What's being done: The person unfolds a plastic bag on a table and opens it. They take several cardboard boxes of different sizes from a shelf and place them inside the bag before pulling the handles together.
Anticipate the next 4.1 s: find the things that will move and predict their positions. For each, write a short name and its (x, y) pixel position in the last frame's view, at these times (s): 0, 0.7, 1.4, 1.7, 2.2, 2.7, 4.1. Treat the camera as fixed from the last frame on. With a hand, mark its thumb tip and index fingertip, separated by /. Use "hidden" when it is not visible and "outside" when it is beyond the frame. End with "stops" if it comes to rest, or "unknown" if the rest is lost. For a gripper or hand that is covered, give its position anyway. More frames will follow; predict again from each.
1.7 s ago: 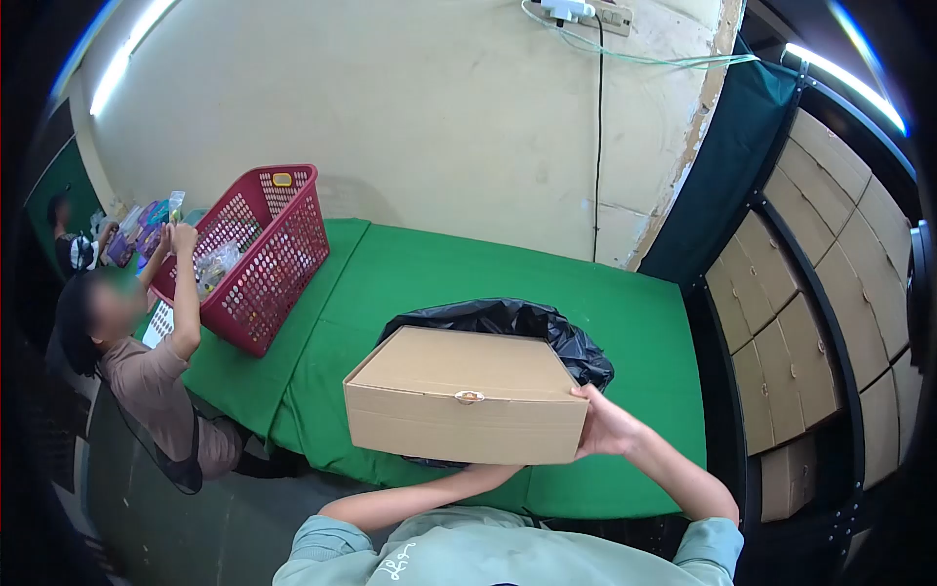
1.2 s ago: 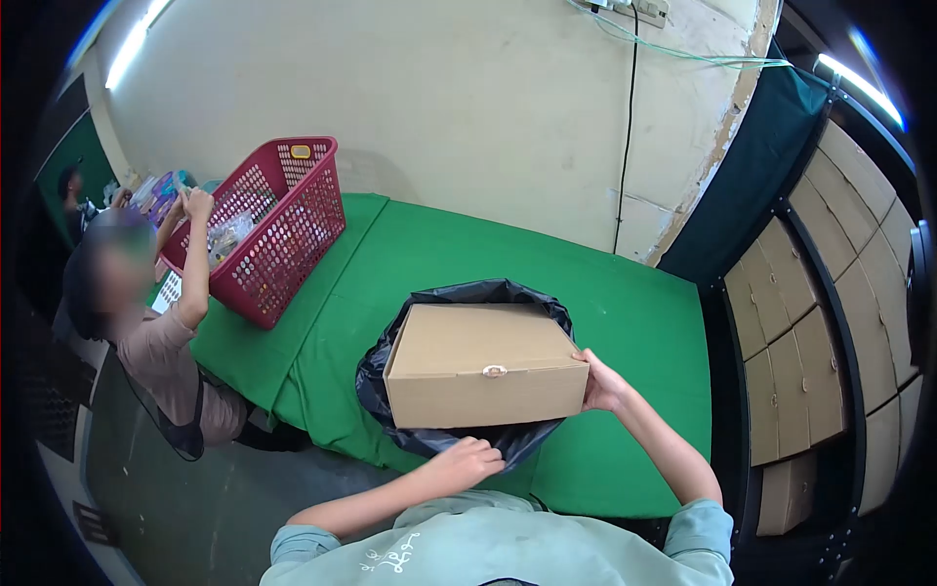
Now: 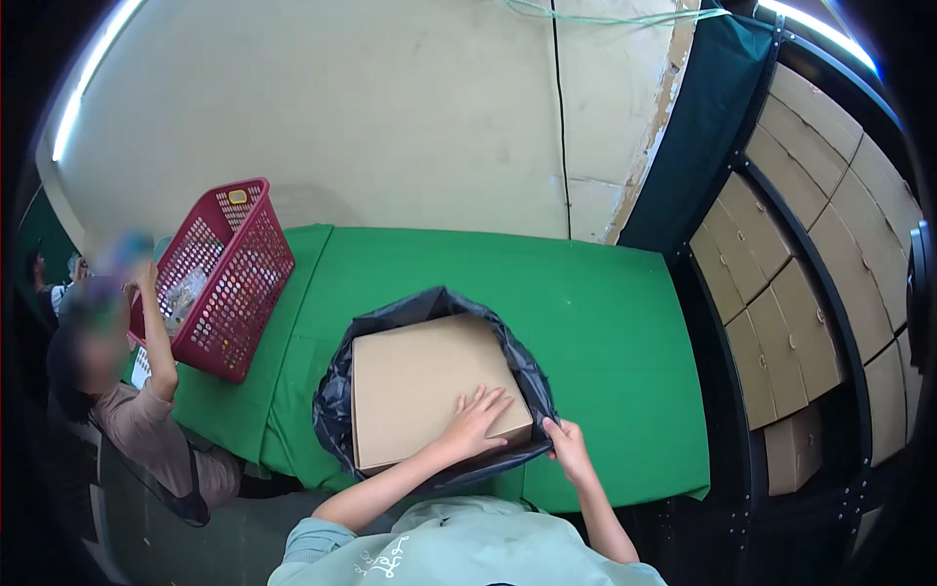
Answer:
black plastic bag: (432, 476) (391, 465) (381, 449) (319, 436) (318, 440) (304, 421) (348, 416)
large flat cardboard box: (435, 388) (443, 390) (427, 381) (423, 379) (420, 367) stops
left hand: (507, 441)/(511, 400) (420, 419)/(420, 396) (324, 425)/(323, 416) (270, 400)/(269, 392) (250, 361)/(236, 335) (260, 304)/(259, 296) (281, 257)/(279, 254)
right hand: (546, 419)/(544, 437) (553, 407)/(554, 416) (369, 435)/(369, 392) (368, 427)/(369, 388) (423, 401)/(442, 354) (610, 342)/(608, 336) (576, 296)/(583, 296)

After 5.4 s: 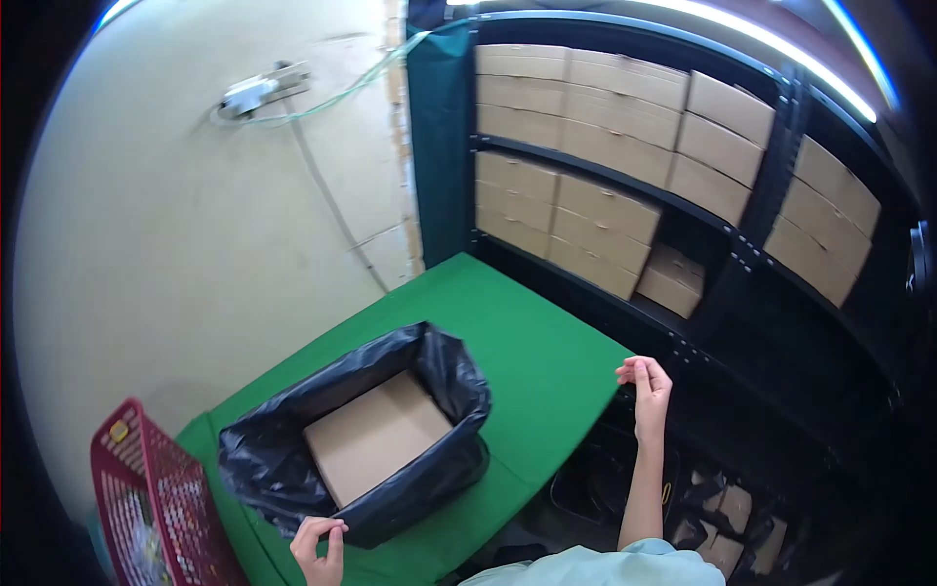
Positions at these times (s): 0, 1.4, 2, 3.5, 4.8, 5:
black plastic bag: (403, 491) (346, 400) (346, 400) (346, 400) (372, 548) (385, 541)
large flat cardboard box: (839, 179) (855, 195) (883, 235) (385, 459) (344, 423) (352, 424)
left hand: (337, 527)/(337, 528) (778, 322)/(776, 326) (807, 239)/(793, 222) (329, 549)/(289, 529) (432, 488)/(426, 472) (440, 494)/(428, 473)
right hand: (640, 360)/(626, 363) (863, 207)/(873, 196) unknown

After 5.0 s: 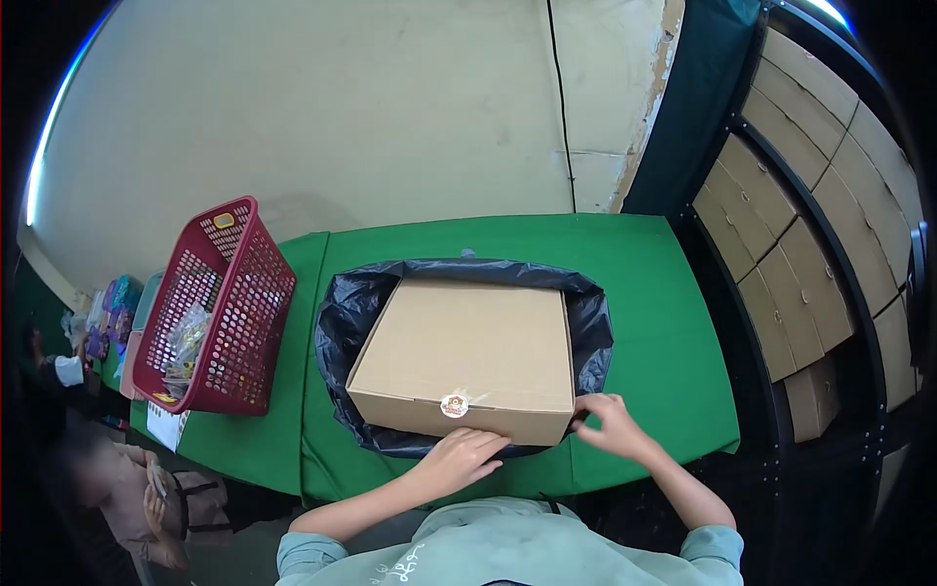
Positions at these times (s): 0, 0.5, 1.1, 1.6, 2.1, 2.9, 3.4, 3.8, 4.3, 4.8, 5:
black plastic bag: (417, 442) (477, 444) (493, 453) (496, 452) (472, 439) (486, 464) (486, 464) (486, 464) (471, 479) (460, 499) (474, 510)
large flat cardboard box: (466, 356) (466, 356) (466, 356) (466, 356) (466, 356) (490, 365) (477, 363) (476, 366) (483, 357) stops
left hand: (501, 467)/(507, 442) (404, 453)/(403, 431) (391, 450)/(385, 435) (381, 444)/(384, 435) (308, 433)/(317, 427) (442, 427)/(418, 384) (439, 421)/(424, 388) (435, 425)/(425, 397) (416, 499)/(417, 457) (374, 499)/(376, 487) (386, 499)/(389, 490)
right hand: (577, 429)/(572, 409) (597, 436)/(599, 429) (597, 430)/(596, 424) (598, 428)/(597, 424) (629, 424)/(624, 420) (572, 390)/(592, 386) (564, 390)/(587, 381) (556, 395)/(584, 384) (531, 498)/(529, 468) (570, 483)/(557, 480) (624, 479)/(618, 476)

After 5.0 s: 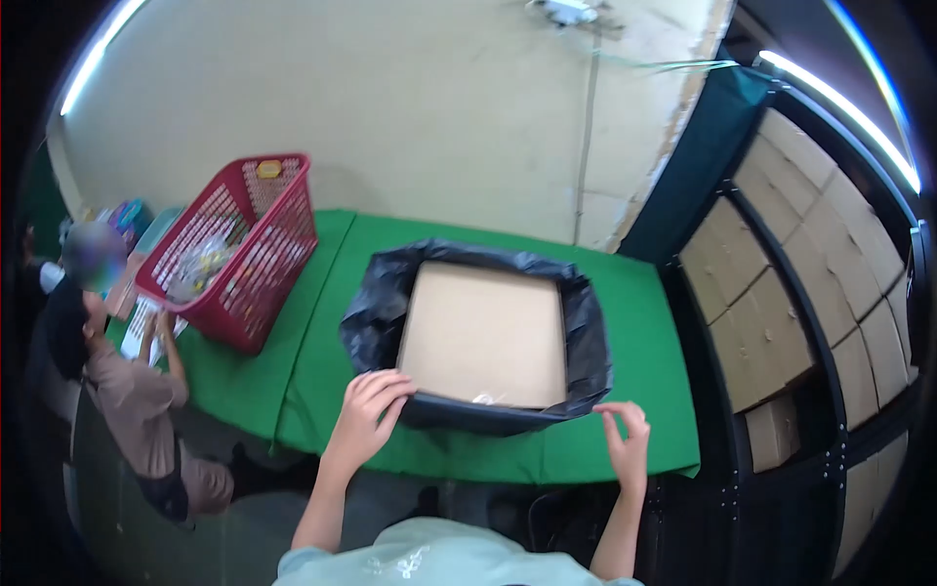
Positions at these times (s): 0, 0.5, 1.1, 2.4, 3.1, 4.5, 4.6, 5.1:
black plastic bag: (480, 416) (544, 430) (544, 430) (544, 430) (544, 430) (544, 430) (544, 430) (544, 415)
large flat cardboard box: hidden hidden hidden (827, 552) (652, 438) (499, 317) stops
left hand: (401, 396)/(407, 387) (650, 476)/(652, 476) (746, 585)/outside (794, 513)/(786, 502) (484, 455)/(503, 428) (399, 324)/(388, 293) (377, 323)/(353, 295) (335, 368)/(320, 385)
right hand: (606, 416)/(601, 414) (699, 527)/(697, 526) unknown

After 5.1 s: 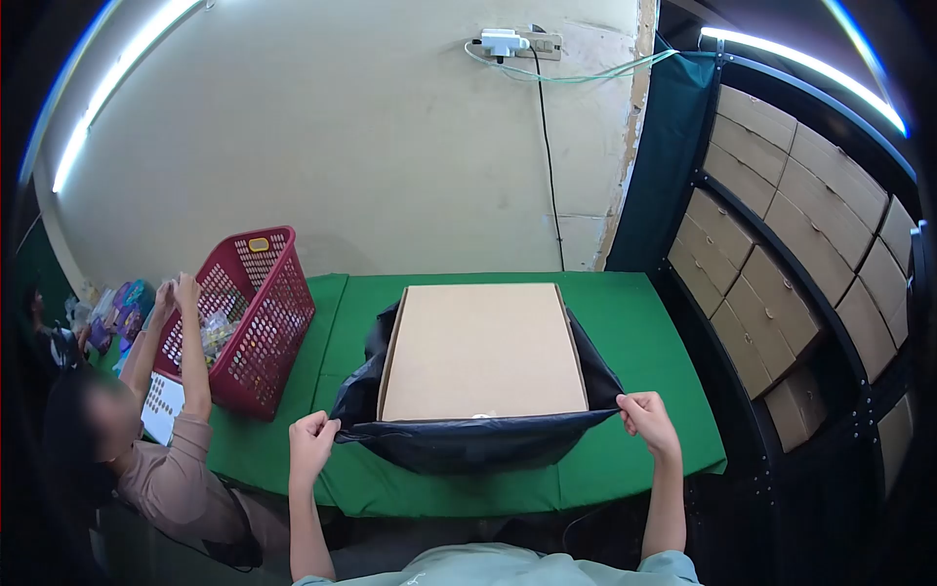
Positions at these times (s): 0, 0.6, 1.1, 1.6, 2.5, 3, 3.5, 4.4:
black plastic bag: (476, 442) (478, 468) (477, 472) (481, 476) (488, 491) (486, 487) (491, 495) (491, 480)
left hand: (334, 424)/(322, 440) (356, 344)/(347, 331) (376, 320)/(375, 326) (372, 303)/(369, 302) (366, 291)/(362, 289) (368, 283)/(364, 285) (359, 291)/(354, 289) (336, 335)/(324, 344)
right hand: (619, 399)/(625, 423) (584, 343)/(590, 339) (570, 310)/(572, 312) (565, 292)/(565, 287) (569, 276)/(566, 273) (560, 277)/(564, 273) (572, 273)/(576, 265) (600, 308)/(606, 299)

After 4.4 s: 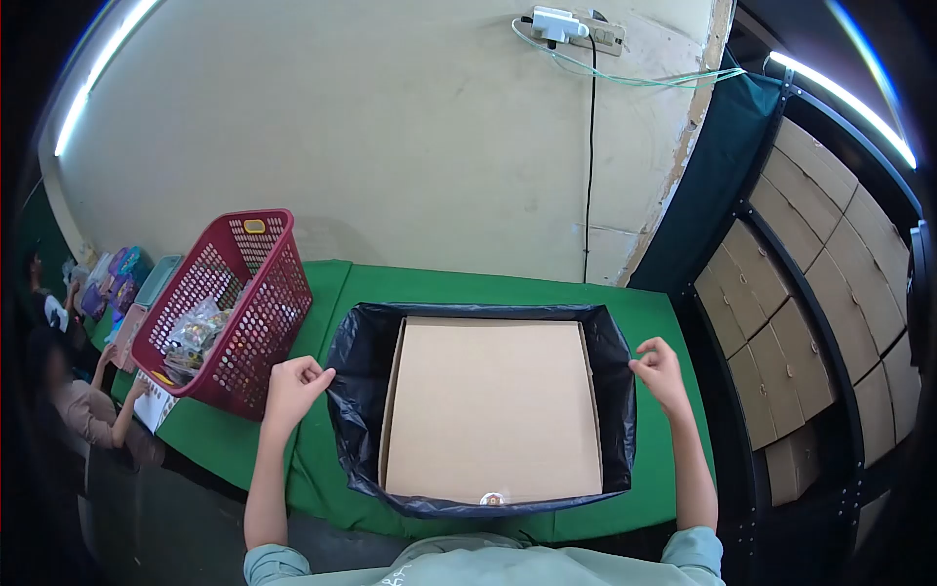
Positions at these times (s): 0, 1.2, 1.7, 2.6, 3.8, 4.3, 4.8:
black plastic bag: (486, 508) (601, 448) stops
small square cardboard box: (792, 464) (792, 464) (792, 464) (802, 459) (795, 473) (793, 472) (761, 483)
left hand: (330, 373)/(317, 381) (314, 492)/(314, 514) (635, 543)/(620, 550) (682, 541)/(672, 541) (641, 540)/(630, 543) (651, 542)/(644, 541) (695, 515)/(689, 492)
right hand: (634, 365)/(642, 354) (702, 486)/(701, 486) (737, 537)/(735, 538) (804, 470)/(786, 478) (780, 501)/(769, 510) (783, 497)/(761, 510) (742, 524)/(735, 523)

